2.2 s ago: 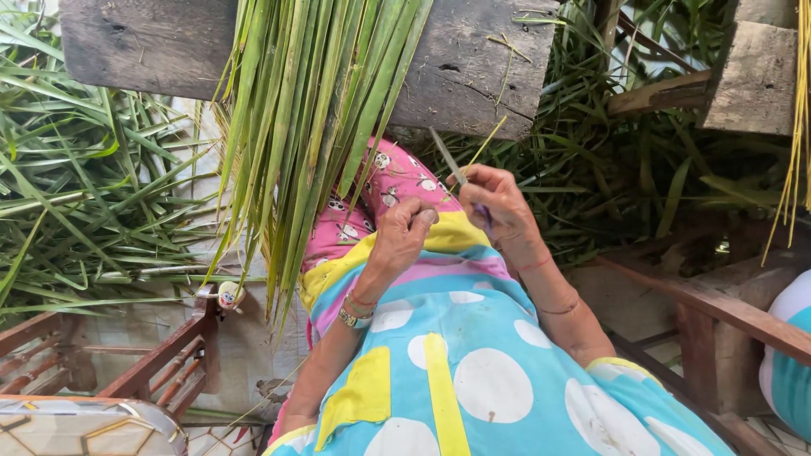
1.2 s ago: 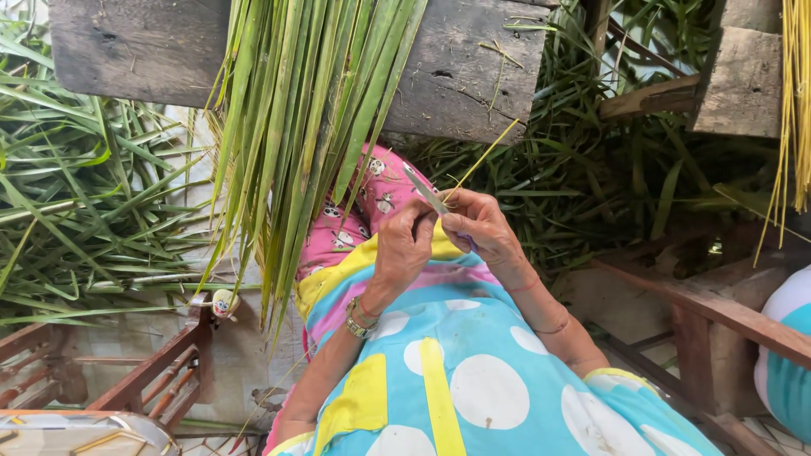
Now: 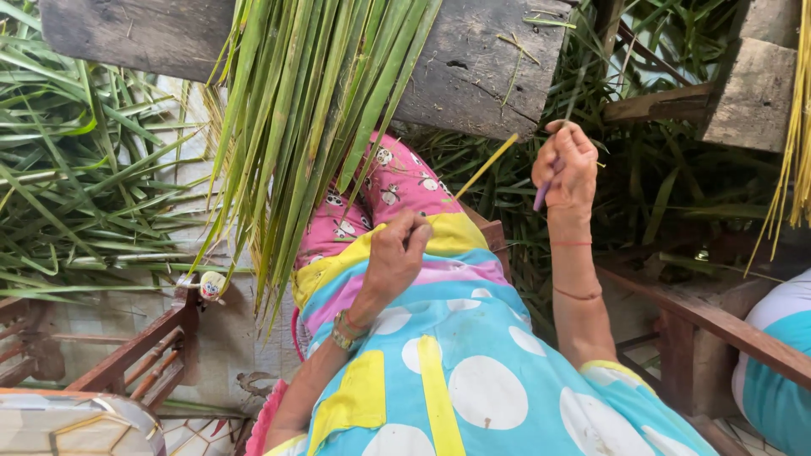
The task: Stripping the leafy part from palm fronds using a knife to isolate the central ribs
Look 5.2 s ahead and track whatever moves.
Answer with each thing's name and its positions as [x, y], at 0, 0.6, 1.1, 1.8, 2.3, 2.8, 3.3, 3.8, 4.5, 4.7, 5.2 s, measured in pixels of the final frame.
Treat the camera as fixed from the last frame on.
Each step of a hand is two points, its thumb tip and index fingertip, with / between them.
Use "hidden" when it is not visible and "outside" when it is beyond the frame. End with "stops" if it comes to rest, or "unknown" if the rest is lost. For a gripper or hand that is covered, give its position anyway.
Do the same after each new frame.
small knife with purple handle: [563, 137] [444, 209] [482, 171] [475, 184] [454, 195] [561, 125] [477, 198] [482, 183] [485, 192] [466, 196] [448, 206]
thin yellow palm rib: [469, 184] [471, 170] [466, 184] [460, 174] [465, 176] [455, 193] [229, 208] [312, 61] [501, 80] [518, 88] [517, 109]
left hand: [427, 225]/[429, 234] [436, 214]/[439, 223] [436, 224]/[440, 233] [424, 223]/[430, 232] [430, 224]/[434, 233] [411, 239]/[415, 247] [440, 191]/[445, 193] [472, 221]/[472, 197] [459, 198]/[464, 198] [456, 204]/[461, 203] [442, 209]/[446, 211]
right hand: [561, 127]/[549, 126] [444, 220]/[437, 205] [477, 178]/[470, 167] [476, 191]/[468, 176] [454, 210]/[451, 201] [559, 118]/[550, 121] [472, 209]/[467, 207] [481, 186]/[474, 191] [479, 208]/[472, 184] [461, 206]/[455, 188] [447, 220]/[442, 200]

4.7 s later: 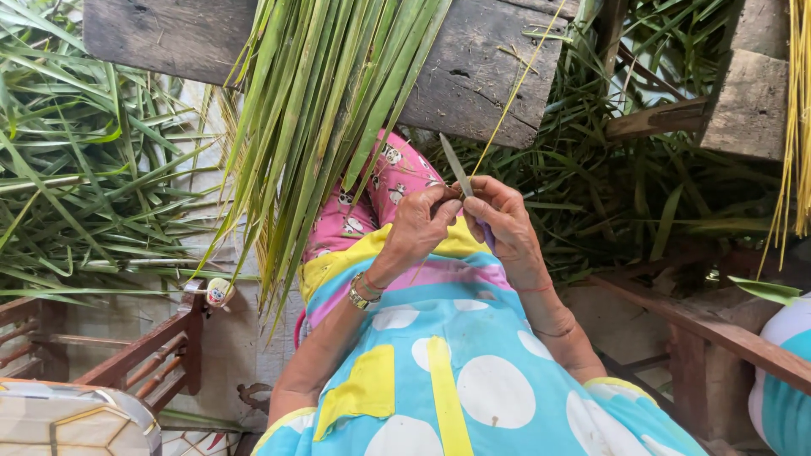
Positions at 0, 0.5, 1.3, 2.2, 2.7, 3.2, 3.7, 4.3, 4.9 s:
small knife with purple handle: [468, 191] [451, 204] [491, 166] [461, 191] [464, 186] [461, 185] [463, 181] [456, 193] [488, 161]
thin yellow palm rib: [517, 89] [517, 110] [513, 122] [518, 115] [502, 120] [498, 118] [495, 118] [508, 110] [501, 133]
left hand: [459, 200]/[463, 199] [445, 206]/[449, 208] [423, 240]/[424, 246] [426, 228]/[423, 234] [416, 239]/[413, 249] [411, 240]/[414, 250] [412, 243]/[414, 251] [422, 229]/[423, 231] [396, 254]/[399, 262]
right hand: [463, 200]/[458, 184] [450, 216]/[445, 198] [488, 170]/[480, 161] [461, 204]/[455, 193] [464, 192]/[455, 181] [462, 193]/[454, 183] [462, 190]/[457, 180] [456, 204]/[454, 192] [486, 168]/[478, 158]

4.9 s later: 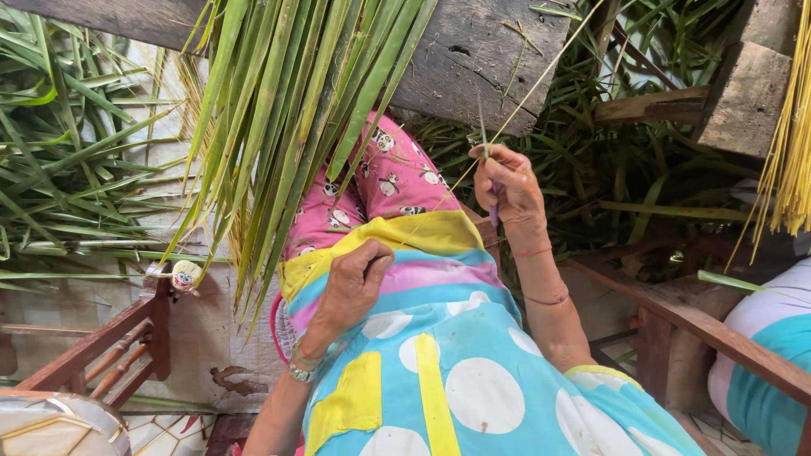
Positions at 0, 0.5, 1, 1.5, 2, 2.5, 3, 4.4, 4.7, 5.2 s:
small knife with purple handle: [487, 155] [522, 140] [590, 157] [618, 147] [655, 144] [607, 159] [541, 173] [590, 61] [686, 130] [765, 204]
thin yellow palm rib: [504, 127] [513, 135] [391, 192] [297, 135] [238, 167] [205, 185] hidden hidden hidden hidden
green palm leaflet with central rib: hidden hidden hidden hidden hidden hidden hidden [563, 143] [720, 97] [658, 143]
left hand: [388, 256]/[391, 264] [346, 279]/[355, 283] [212, 262]/[225, 268] outside/[13, 248] [60, 256]/[69, 255] [216, 234]/[217, 226] [120, 274]/[101, 269] [507, 381]/[489, 373] [518, 335]/[523, 289] [592, 151]/[631, 126]
right hand: [484, 162]/[476, 151] [521, 136]/[508, 126] [606, 123]/[592, 110] [634, 124]/[624, 116] [667, 118]/[660, 119] [612, 134]/[603, 135] [543, 148]/[538, 144] [565, 71]/[573, 70] [738, 79]/[724, 77] unknown

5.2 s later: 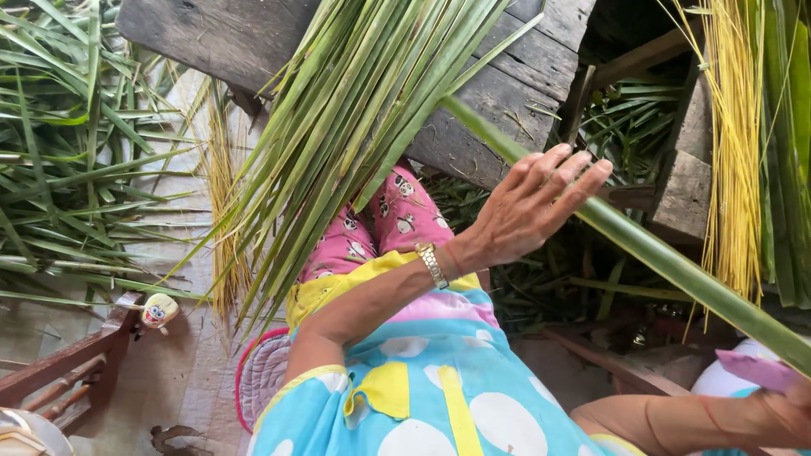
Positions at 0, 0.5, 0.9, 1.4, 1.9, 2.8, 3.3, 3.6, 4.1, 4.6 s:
small knife with purple handle: [701, 255] [755, 313] [533, 214] [455, 198] [466, 231] [486, 241] [482, 232] [476, 215] [505, 150] [513, 134]
green palm leaflet with central rib: [620, 201] [587, 228] [506, 121] [483, 133] [459, 145] [488, 140] [480, 126] [478, 116] [501, 126] [508, 115]
left hand: [575, 194]/[607, 167] [469, 170]/[462, 156] [447, 216]/[432, 199] [427, 228]/[415, 219] [403, 231]/[412, 225] [437, 221]/[431, 220] [433, 211]/[426, 210] [434, 205]/[428, 202] [424, 224]/[427, 217] [351, 230]/[354, 229]

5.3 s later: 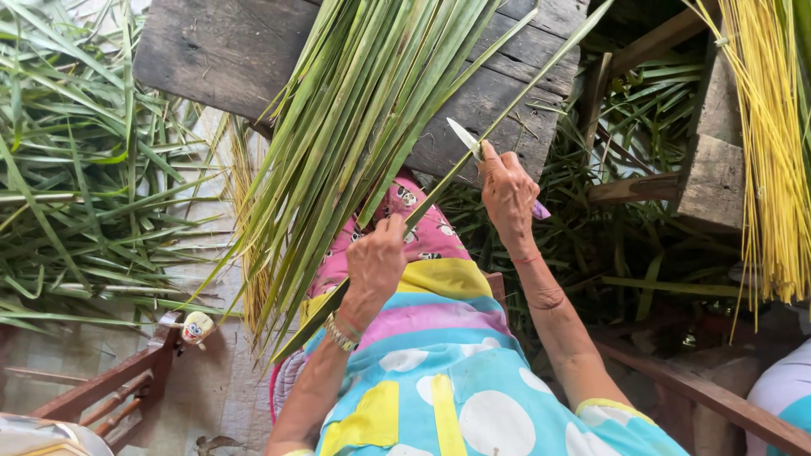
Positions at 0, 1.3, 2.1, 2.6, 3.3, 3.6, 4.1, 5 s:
small knife with purple handle: [488, 158] [632, 172] [494, 259] [496, 236] [523, 236] [548, 248] [542, 230] [481, 216]
green palm leaflet with central rib: [469, 155] [439, 182] [496, 132] [514, 123] [471, 147] [476, 160] [501, 151] [536, 157]
curled green leaf strip: hidden hidden [553, 140] [513, 184] [550, 188] [559, 216] [502, 213] [502, 213]
left hand: [399, 230]/[398, 231] [226, 269]/[233, 277] [454, 209]/[461, 206] [493, 174]/[496, 177] [488, 242]/[498, 248] [484, 258]/[500, 260] [451, 228]/[455, 228] [450, 240]/[454, 244]
right hand: [482, 166]/[483, 144] [625, 168]/[640, 155] [464, 257]/[466, 257] [478, 221]/[483, 235] [523, 211]/[523, 224] [554, 221]/[551, 226] [540, 232]/[539, 228] [478, 223]/[477, 207]

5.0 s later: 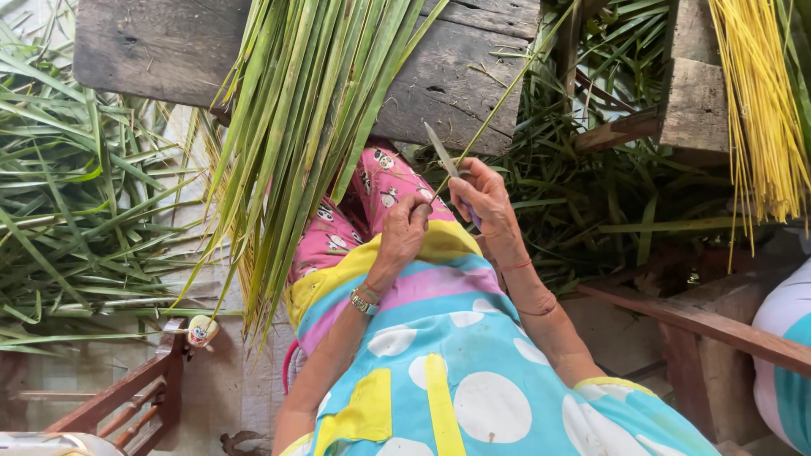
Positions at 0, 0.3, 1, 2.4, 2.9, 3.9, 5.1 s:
small knife with purple handle: [454, 175] [430, 204] [428, 203] [426, 200] [427, 200] [466, 156] [453, 133]
green palm leaflet with central rib: [501, 104] [473, 101] [465, 99] [471, 73] [467, 84] [486, 83] [472, 88]
left hand: [427, 204]/[431, 208] [422, 194]/[429, 202] [414, 197]/[422, 194] [414, 194]/[419, 196] [418, 192]/[423, 197] [415, 216]/[419, 221] [362, 226]/[367, 227]
right hand: [451, 182]/[448, 166] [427, 210]/[423, 189] [427, 208]/[421, 185] [427, 206]/[423, 186] [428, 206]/[424, 184] [460, 152]/[458, 135] [451, 130]/[448, 117]

